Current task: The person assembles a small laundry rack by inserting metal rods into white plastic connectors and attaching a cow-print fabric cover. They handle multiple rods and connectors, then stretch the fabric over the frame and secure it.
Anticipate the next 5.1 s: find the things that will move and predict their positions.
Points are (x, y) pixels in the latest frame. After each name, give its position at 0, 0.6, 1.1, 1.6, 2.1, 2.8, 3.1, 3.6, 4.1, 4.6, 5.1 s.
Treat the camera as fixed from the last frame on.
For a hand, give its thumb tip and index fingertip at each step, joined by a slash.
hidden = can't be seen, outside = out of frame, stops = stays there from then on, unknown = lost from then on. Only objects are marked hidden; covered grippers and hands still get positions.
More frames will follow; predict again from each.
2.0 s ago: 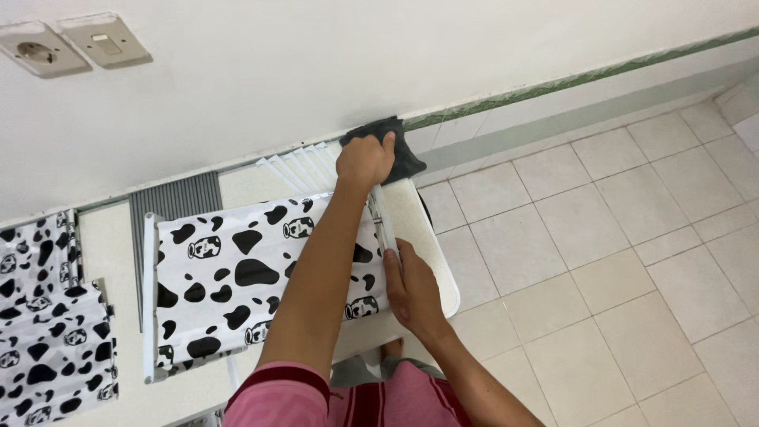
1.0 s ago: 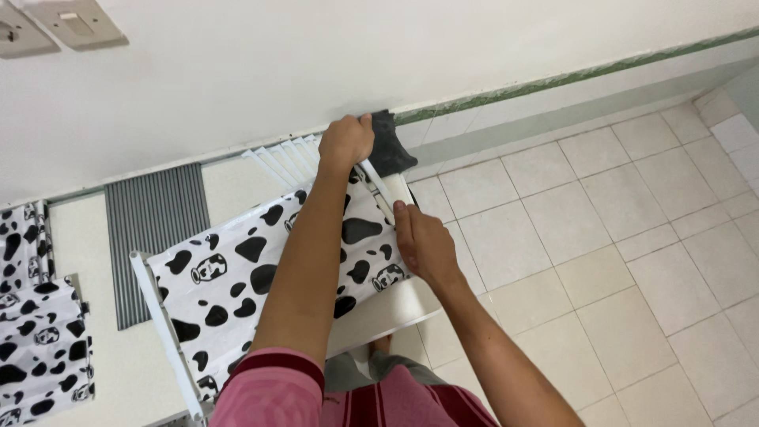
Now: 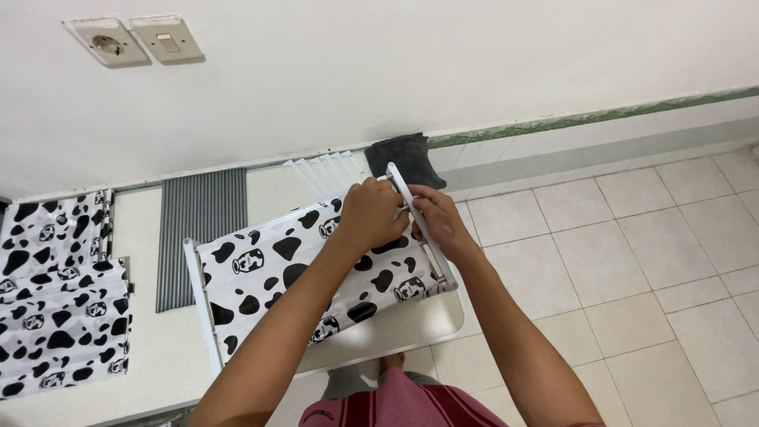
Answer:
cow-print fabric rack with white frame: (315, 273) (313, 270) (315, 273) (314, 265) (314, 276) (319, 264) (324, 262) (328, 270) (330, 263) stops
left hand: (403, 213)/(396, 211) (398, 212)/(396, 216) (417, 252)/(408, 246) (423, 244)/(416, 246) (118, 290)/(142, 241) (154, 288)/(184, 258) (119, 246)/(154, 221) (159, 208)/(179, 193) (234, 217)/(238, 217) (225, 221)/(233, 226) (228, 223)/(232, 219)
right hand: (417, 197)/(402, 192) (410, 201)/(398, 204) (435, 234)/(425, 227) (432, 246)/(427, 246) (446, 211)/(428, 194) (447, 209)/(432, 189) (453, 171)/(432, 160) (430, 156)/(414, 146) (382, 182)/(385, 187) (379, 190)/(388, 190) (384, 186)/(390, 186)

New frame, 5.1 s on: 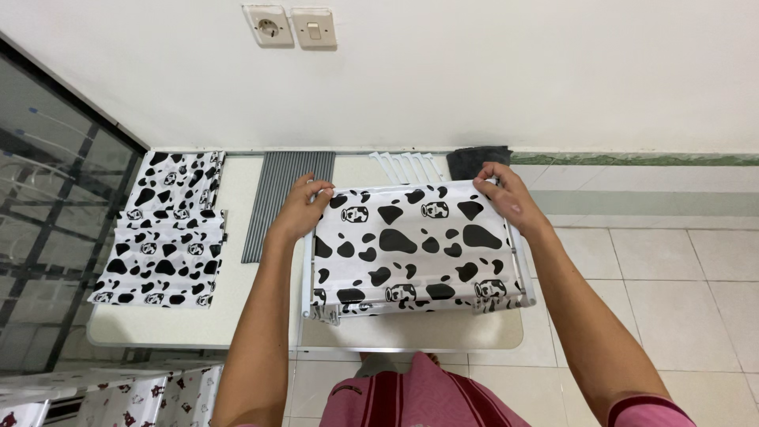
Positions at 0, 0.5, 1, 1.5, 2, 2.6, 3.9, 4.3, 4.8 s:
cow-print fabric rack with white frame: (413, 247) (409, 244) (412, 239) (405, 240) (406, 224) (407, 222) (399, 250) stops
left hand: (331, 190)/(333, 188) (309, 204)/(301, 200) (306, 212)/(311, 220) (309, 246)/(313, 244) (321, 231)/(323, 229) (317, 232)/(325, 229) (216, 287)/(225, 283) (260, 243)/(264, 242) (285, 245)/(289, 243)
right hand: (476, 181)/(481, 182) (410, 297)/(408, 266) (389, 303)/(402, 296) (503, 223)/(515, 212) (502, 236)/(496, 240) (507, 235)/(497, 239) (220, 258)/(226, 253) (258, 224)/(265, 224) (319, 237)/(324, 236)

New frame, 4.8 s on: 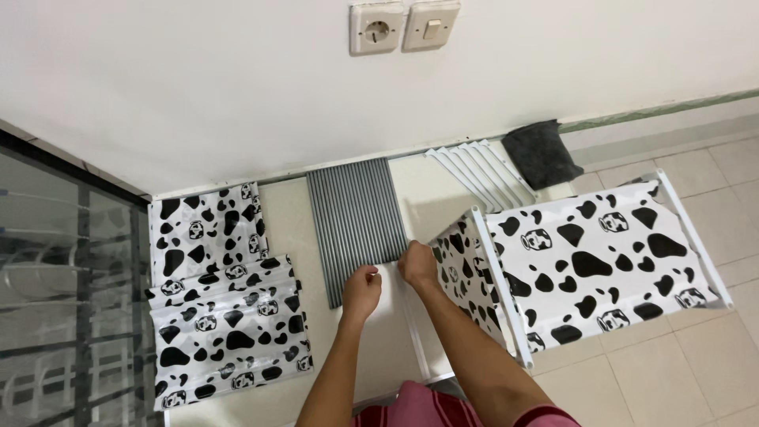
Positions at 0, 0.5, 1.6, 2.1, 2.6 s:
gray metal rod: (396, 206) (399, 209) (506, 112) (487, 115) (472, 127)
left hand: (376, 273)/(374, 270) (348, 294)/(347, 291) (497, 169)/(504, 155) (487, 163)/(491, 151) (458, 192)/(460, 183)
right hand: (409, 254)/(410, 252) (411, 250)/(410, 249) (536, 135)/(521, 122) (520, 131)/(504, 132) (540, 130)/(519, 124)

